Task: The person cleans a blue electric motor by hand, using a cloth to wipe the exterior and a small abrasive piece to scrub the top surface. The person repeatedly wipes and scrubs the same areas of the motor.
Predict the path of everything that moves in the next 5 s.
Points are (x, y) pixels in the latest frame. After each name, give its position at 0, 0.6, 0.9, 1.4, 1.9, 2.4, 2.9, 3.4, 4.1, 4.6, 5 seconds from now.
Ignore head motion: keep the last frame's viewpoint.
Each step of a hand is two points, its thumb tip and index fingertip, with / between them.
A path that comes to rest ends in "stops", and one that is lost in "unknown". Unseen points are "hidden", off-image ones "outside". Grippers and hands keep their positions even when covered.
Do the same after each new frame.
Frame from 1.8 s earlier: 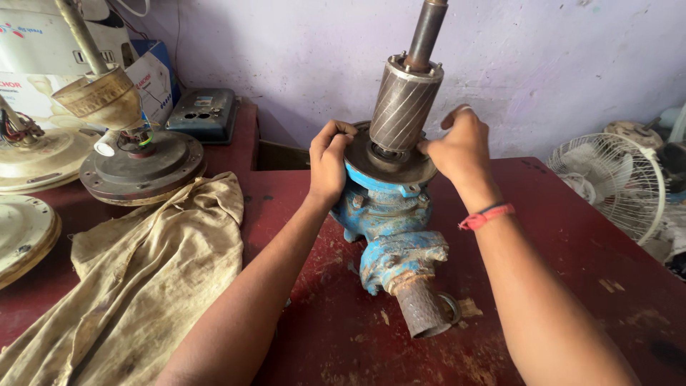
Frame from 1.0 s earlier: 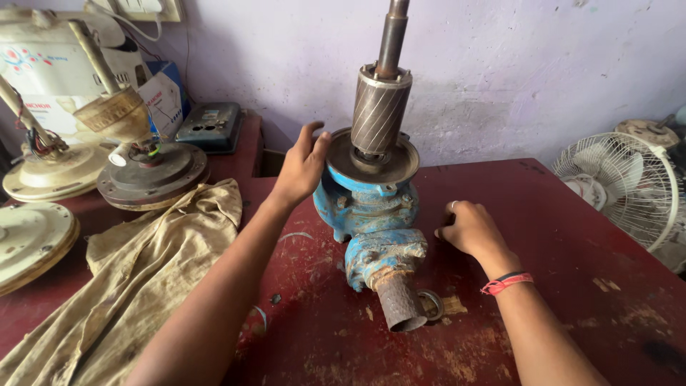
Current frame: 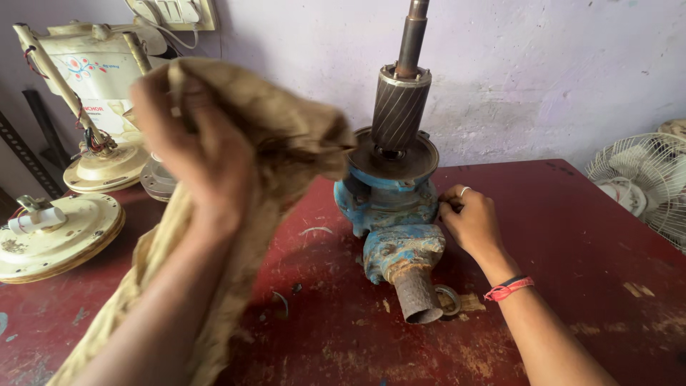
stained beige cloth: (252, 182) (297, 235) (305, 230) (348, 212) (376, 239) (350, 249) (344, 255) (266, 216) (307, 210) (291, 223) (273, 234)
small dark abrasive piece: (456, 206) (451, 207) (453, 208) (454, 212) (454, 218) (455, 225) stops
left hand: (193, 86)/(193, 88) (391, 188)/(383, 178) (381, 152)/(383, 165) (460, 201)/(456, 145) (340, 97)/(365, 99) (349, 134)/(362, 135) (315, 95)/(364, 108) (249, 80)/(348, 86) (281, 93)/(286, 81) (180, 91)/(263, 46) (236, 134)/(310, 87)
right hand: (444, 204)/(443, 198) (441, 207)/(441, 198) (442, 204)/(441, 197) (457, 188)/(446, 170) (531, 163)/(535, 147) (429, 139)/(433, 136) (435, 154)/(440, 151) (289, 174)/(317, 118) (345, 143)/(357, 135) (338, 127)/(310, 124) (336, 129)/(328, 118)

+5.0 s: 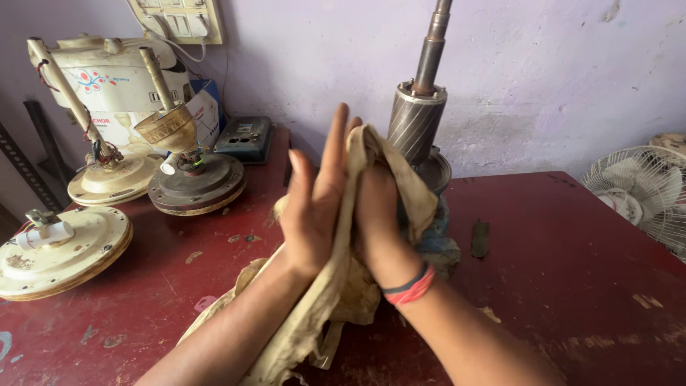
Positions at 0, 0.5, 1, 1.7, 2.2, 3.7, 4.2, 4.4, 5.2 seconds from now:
stained beige cloth: (338, 257) (333, 263) (346, 250) (350, 258) (331, 225) (329, 280) (297, 249) (301, 254) (313, 266)
left hand: (287, 156)/(348, 109) (257, 147)/(311, 93) (280, 150)/(334, 103) (308, 152)/(346, 110) (392, 208)/(392, 128) (322, 161)/(318, 178) (239, 122)/(310, 119) (227, 123)/(329, 114) (325, 189)/(351, 197)
right hand: (366, 148)/(358, 137) (357, 179)/(349, 170) (375, 160)/(370, 149) (376, 164)/(372, 149) (391, 148)/(374, 151) (355, 153)/(295, 176) (286, 235)/(302, 168) (290, 231)/(322, 152) (323, 195)/(306, 176)

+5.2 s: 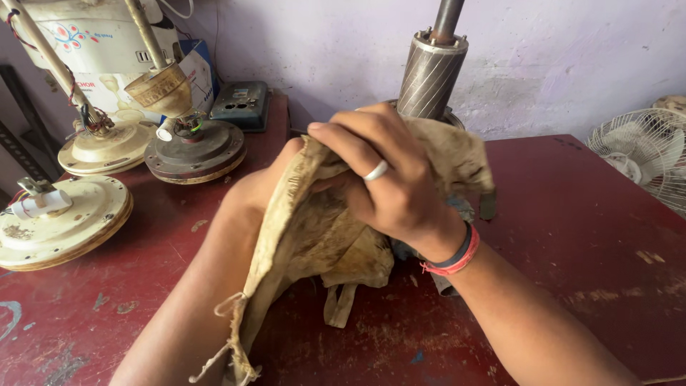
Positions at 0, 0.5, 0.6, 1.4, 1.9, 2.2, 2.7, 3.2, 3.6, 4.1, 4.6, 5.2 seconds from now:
stained beige cloth: (322, 225) (327, 206) (330, 211) (281, 205) (319, 253) (299, 215) (211, 214) (315, 241) (254, 211) (209, 224) (211, 234) (211, 234)
small dark abrasive piece: (488, 206) (488, 206) (488, 206) (488, 206) (488, 206) (488, 206) (488, 206) (488, 206) (488, 206) (488, 206) (480, 200) (482, 192)
left hand: (330, 146)/(356, 157) (317, 117)/(359, 98) (323, 115)/(357, 73) (318, 126)/(325, 139) (331, 124)/(333, 141) (325, 116)/(327, 129) (251, 85)/(247, 94) (349, 113)/(346, 133) (294, 127)/(305, 131) (178, 64)/(151, 42) (357, 170)/(345, 142) (359, 174)/(348, 145)
right hand: (332, 149)/(316, 124) (342, 116)/(368, 56) (334, 134)/(361, 82) (297, 186)/(288, 190) (385, 94)/(327, 136) (327, 179)/(290, 162) (403, 102)/(274, 126) (395, 123)/(325, 130) (309, 250)/(284, 140) (500, 125)/(498, 129) (471, 211)/(478, 201) (481, 204)/(489, 190)

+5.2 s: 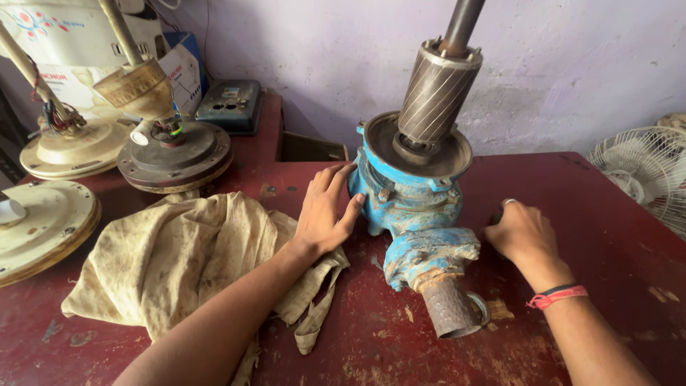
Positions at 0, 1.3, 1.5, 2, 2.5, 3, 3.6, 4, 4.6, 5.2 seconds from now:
small dark abrasive piece: (495, 217) hidden hidden hidden hidden hidden hidden (401, 163) (438, 172) hidden
left hand: (363, 196)/(352, 162) (363, 195)/(350, 160) (365, 195)/(350, 160) (364, 196)/(347, 160) (352, 197)/(342, 160) (312, 185)/(328, 164) (319, 188)/(334, 166) (323, 189)/(334, 166) (326, 189)/(333, 164) (330, 192)/(337, 166)
right hand: (494, 229)/(502, 214) (409, 195)/(416, 171) (443, 202)/(432, 159) (411, 207)/(410, 180) (393, 203)/(410, 164) (405, 209)/(414, 159) (446, 208)/(443, 172) (408, 211)/(408, 144) (421, 217)/(420, 140) (374, 233)/(400, 146)

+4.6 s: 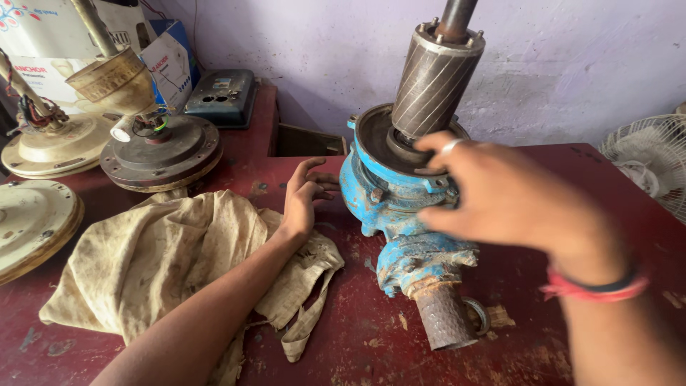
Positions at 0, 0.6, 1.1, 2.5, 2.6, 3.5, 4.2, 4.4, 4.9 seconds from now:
left hand: (314, 187)/(323, 160) (319, 190)/(327, 162) (333, 177)/(339, 160) (335, 180)/(340, 166) (334, 180)/(340, 166) (335, 180)/(338, 167) (334, 182)/(336, 166) stops
right hand: (411, 219)/(411, 135) (359, 237)/(389, 141) (363, 221)/(389, 135) (379, 219)/(390, 158) (393, 219)/(398, 167) (390, 224)/(414, 166) (382, 226)/(400, 166) (361, 219)/(388, 156) (397, 215)/(403, 174)

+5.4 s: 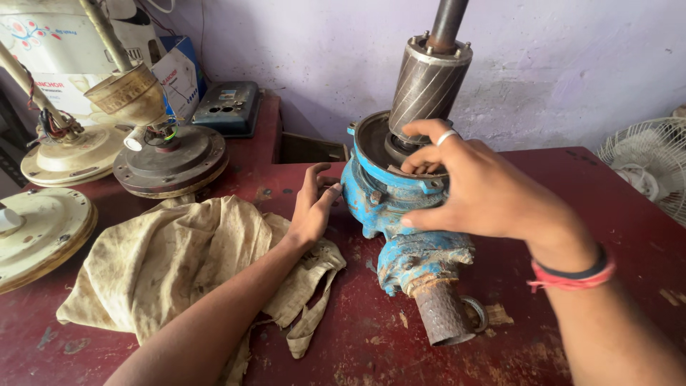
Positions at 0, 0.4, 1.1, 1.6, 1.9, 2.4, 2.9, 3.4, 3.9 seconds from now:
small dark abrasive piece: (399, 170) (394, 168) (385, 164) (399, 171) (396, 148) (386, 163) (410, 169) (386, 164) hidden
right hand: (402, 226)/(398, 131) (392, 224)/(392, 156) (377, 206)/(377, 156) (407, 181)/(398, 167) (405, 153)/(400, 146) (385, 177)/(397, 162) (379, 194)/(402, 173) (369, 197)/(390, 162) (379, 199)/(399, 174)

